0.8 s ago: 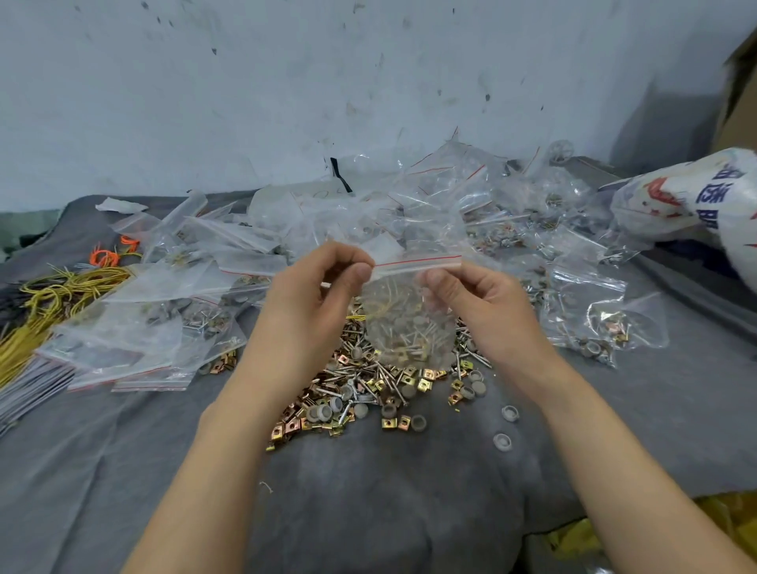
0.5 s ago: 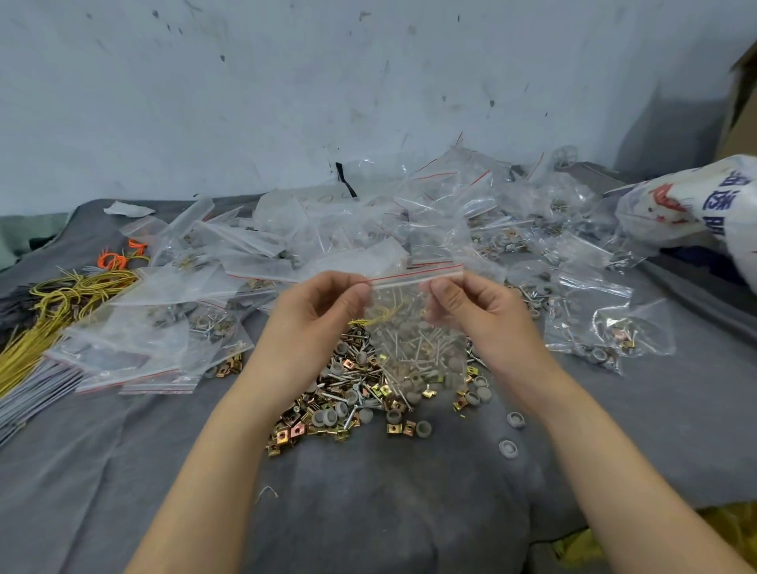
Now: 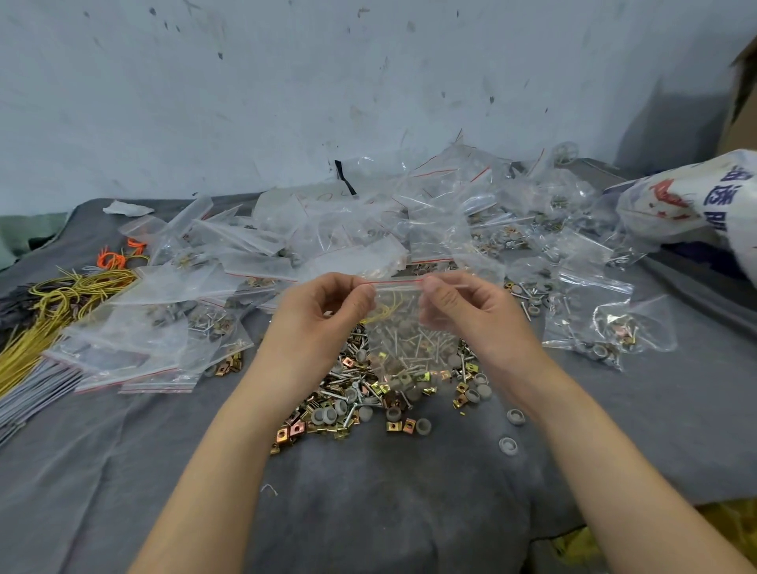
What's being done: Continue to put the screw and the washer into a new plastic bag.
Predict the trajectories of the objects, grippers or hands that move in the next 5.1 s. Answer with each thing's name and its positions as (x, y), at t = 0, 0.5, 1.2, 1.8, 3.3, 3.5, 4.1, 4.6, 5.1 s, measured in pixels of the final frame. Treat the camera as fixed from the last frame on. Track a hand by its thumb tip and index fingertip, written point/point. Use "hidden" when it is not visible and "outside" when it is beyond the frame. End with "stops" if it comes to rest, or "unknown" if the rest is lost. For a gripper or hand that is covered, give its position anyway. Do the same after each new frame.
clear zip bag of screws and washers: (415, 329) (413, 338) (409, 343) (408, 344) (410, 344) (410, 344) (412, 342) (412, 343) (419, 333)
left hand: (369, 289)/(374, 296) (382, 295)/(387, 305) (395, 299)/(398, 308) (396, 298)/(401, 297) (406, 302)/(409, 301) (405, 302)/(409, 299) (409, 299)/(409, 295) (419, 295)/(415, 298) (380, 294)/(380, 303)
right hand: (427, 287)/(416, 287) (415, 297)/(409, 288) (409, 305)/(406, 296) (411, 298)/(402, 296) (413, 301)/(407, 301) (421, 295)/(411, 292) (430, 289)/(419, 295) (419, 293)/(415, 304) (462, 284)/(450, 289)

